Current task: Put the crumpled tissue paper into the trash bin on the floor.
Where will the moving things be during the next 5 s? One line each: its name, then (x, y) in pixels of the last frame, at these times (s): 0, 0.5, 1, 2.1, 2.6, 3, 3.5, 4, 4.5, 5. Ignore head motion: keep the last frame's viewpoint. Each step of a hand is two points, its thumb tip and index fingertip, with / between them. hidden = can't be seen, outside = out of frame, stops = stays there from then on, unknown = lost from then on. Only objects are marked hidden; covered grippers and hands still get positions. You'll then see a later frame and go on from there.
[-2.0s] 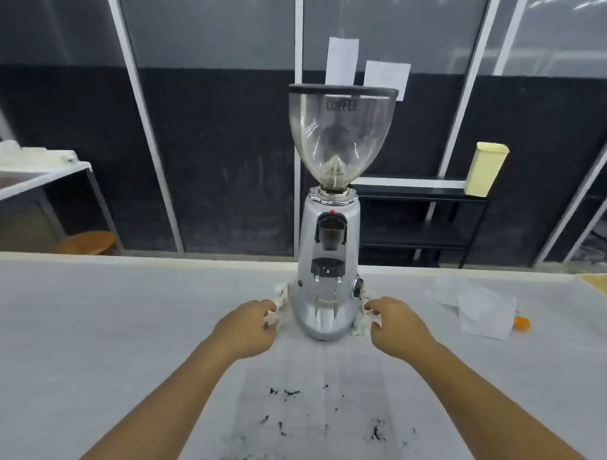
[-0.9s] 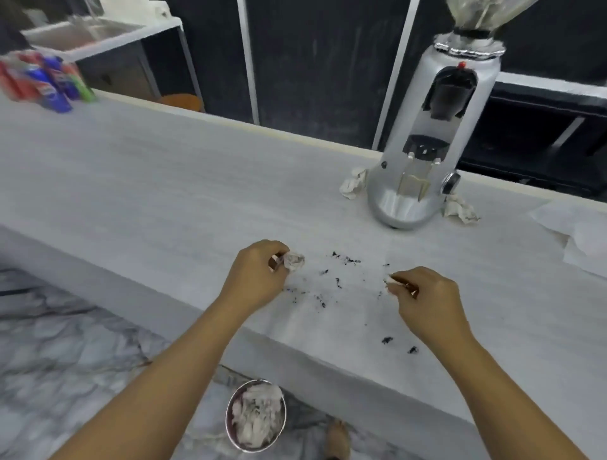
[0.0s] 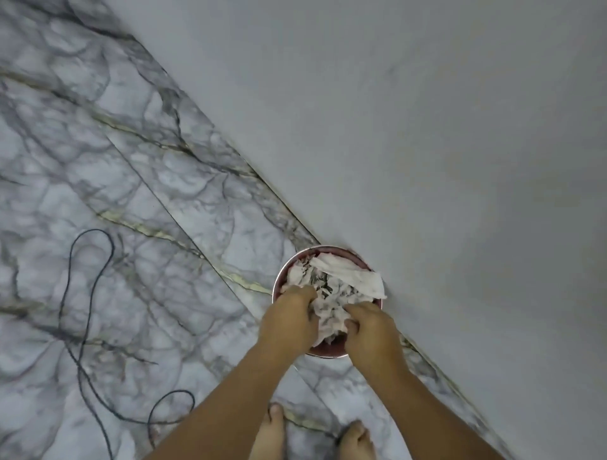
crumpled white tissue: hidden hidden hidden hidden hidden hidden hidden (296, 332) (304, 316) hidden
crumpled white tissue: hidden hidden hidden hidden hidden hidden hidden (396, 374) (365, 335) hidden
left hand: (310, 314)/(316, 308) (307, 335)/(307, 305) unknown
right hand: (353, 325)/(344, 309) (410, 377)/(384, 358) unknown

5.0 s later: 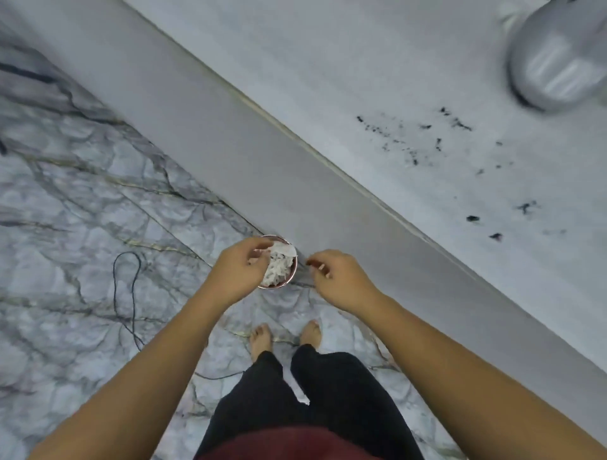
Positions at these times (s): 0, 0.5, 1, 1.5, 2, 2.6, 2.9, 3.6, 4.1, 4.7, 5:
crumpled white tissue: (510, 14) (510, 14) (510, 14) (514, 16) (480, 57) (333, 122) (226, 222) (252, 259) hidden hidden hidden
crumpled white tissue: outside outside outside outside (579, 130) (469, 185) (320, 240) (276, 258) hidden hidden hidden
left hand: (268, 254)/(275, 244) (500, 115)/(523, 109) (574, 41)/(593, 35) (542, 7)/outside (502, 42)/(509, 46) (356, 116)/(375, 100) (227, 224)/(236, 209) (252, 264)/(250, 251) (244, 281)/(247, 268) (604, 252)/outside outside
right hand: (314, 270)/(307, 267) (600, 162)/(594, 148) outside outside (603, 130)/(604, 140) (492, 179)/(483, 176) (322, 243)/(315, 235) (270, 262)/(270, 251) (297, 287)/(293, 282) outside outside

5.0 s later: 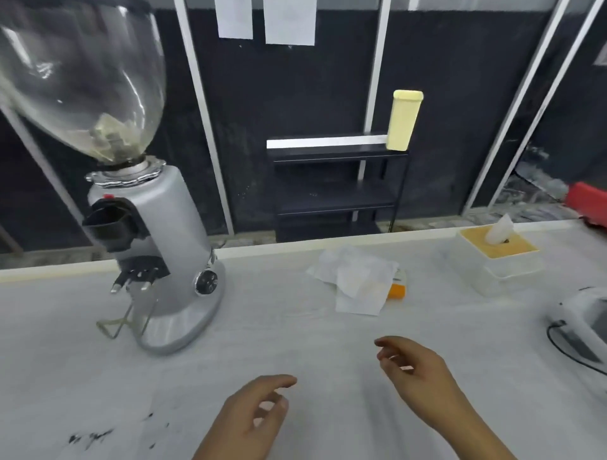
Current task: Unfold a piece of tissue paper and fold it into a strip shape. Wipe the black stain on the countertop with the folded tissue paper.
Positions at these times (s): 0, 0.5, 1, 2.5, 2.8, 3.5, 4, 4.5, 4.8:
white tissue sheet: (347, 271) (347, 264) (338, 263) (386, 450) outside outside outside outside outside
left hand: (284, 396)/(299, 382) (318, 272)/(323, 253) (319, 260)/(321, 261) (342, 394)/(349, 401) (358, 429)/(366, 427) outside outside outside outside
right hand: (384, 364)/(372, 350) (346, 287)/(355, 274) (351, 268)/(350, 271) (405, 382)/(401, 381) (428, 410)/(427, 409) outside/(416, 448) outside/(396, 442) outside/(357, 459) outside

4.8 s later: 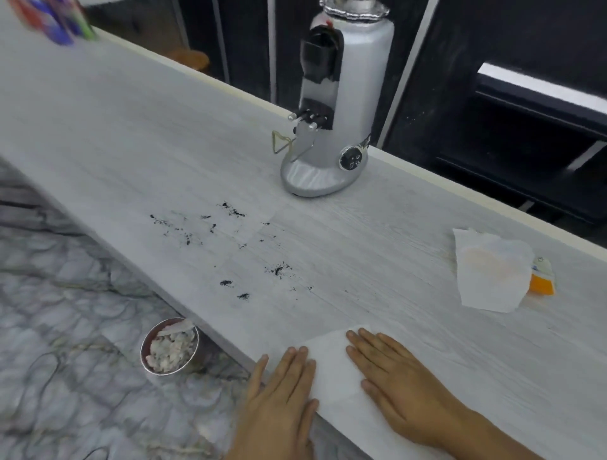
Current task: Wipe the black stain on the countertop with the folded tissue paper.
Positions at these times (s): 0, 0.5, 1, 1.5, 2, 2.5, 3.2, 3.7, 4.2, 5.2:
white tissue sheet: (332, 367) (364, 367) (381, 363) (351, 339) (245, 282) (175, 238) (253, 295) (351, 313) (355, 306) (238, 225)
left hand: (314, 400)/(311, 364) (356, 396)/(343, 373) (378, 401)/(361, 367) (346, 378)/(327, 350) (234, 313)/(223, 293) (157, 260)/(153, 244) (238, 328)/(232, 303) (342, 345)/(326, 314) (346, 338)/(329, 308) (228, 245)/(217, 229)
right hand: (364, 379)/(349, 343) (399, 358)/(373, 331) (416, 355)/(389, 334) (381, 322)/(353, 306) (276, 265)/(252, 256) (210, 226)/(190, 219) (287, 284)/(263, 270) (383, 306)/(358, 285) (384, 300)/(359, 279) (264, 217)/(245, 206)

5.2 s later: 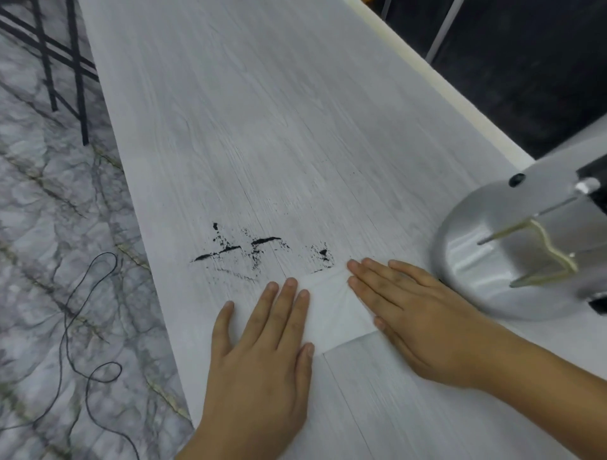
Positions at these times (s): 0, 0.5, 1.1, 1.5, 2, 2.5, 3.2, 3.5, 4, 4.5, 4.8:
white tissue sheet: (332, 309) (301, 254) (399, 445) outside outside (406, 325) (331, 259) (344, 380) (308, 452) (219, 264) (211, 233)
left hand: (303, 346)/(298, 297) (281, 288)/(272, 247) outside/(348, 418) outside outside/(456, 446) (385, 357)/(374, 301) (326, 302)/(305, 252) (332, 453)/(310, 372) outside/(264, 443) (180, 300)/(182, 255) (167, 259)/(175, 226)
right hand: (380, 316)/(357, 275) (341, 257)/(323, 224) outside/(426, 403) outside outside/(543, 447) (469, 367)/(439, 314) (359, 266)/(355, 229) (406, 405)/(378, 342) outside/(351, 412) (279, 286)/(260, 246) (262, 263)/(247, 222)

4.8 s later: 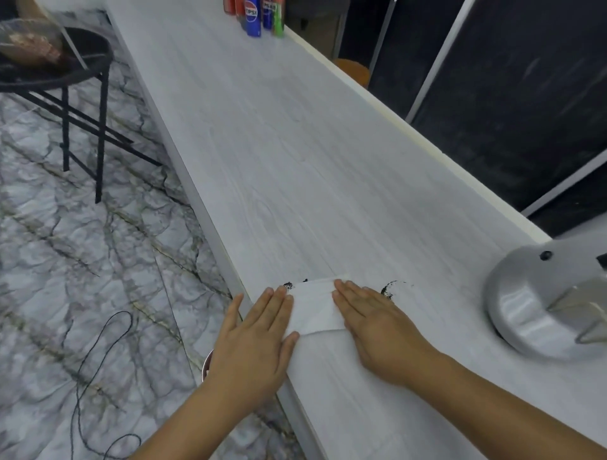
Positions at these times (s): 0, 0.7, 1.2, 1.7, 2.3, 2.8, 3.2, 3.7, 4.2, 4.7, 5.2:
white tissue sheet: (315, 305) (422, 451) (442, 411) (377, 294) (387, 339) (377, 401) (325, 369) (392, 241) (419, 228) stops
left hand: (291, 333)/(283, 301) outside/(384, 444) (415, 451)/(405, 405) (356, 316)/(349, 290) (362, 358)/(357, 334) (346, 394)/(355, 388) (309, 315)/(308, 329) (373, 206)/(378, 216) (410, 199)/(419, 201) (408, 212)/(414, 212) (400, 206)/(406, 214)
right hand: (357, 328)/(339, 293) outside/(448, 422) (495, 420)/(461, 382) (412, 300)/(395, 273) (421, 356)/(407, 319) (422, 430)/(407, 412) (369, 401)/(360, 390) (434, 261)/(432, 247) (452, 250)/(449, 240) (446, 251)/(442, 245) (444, 252)/(438, 246)

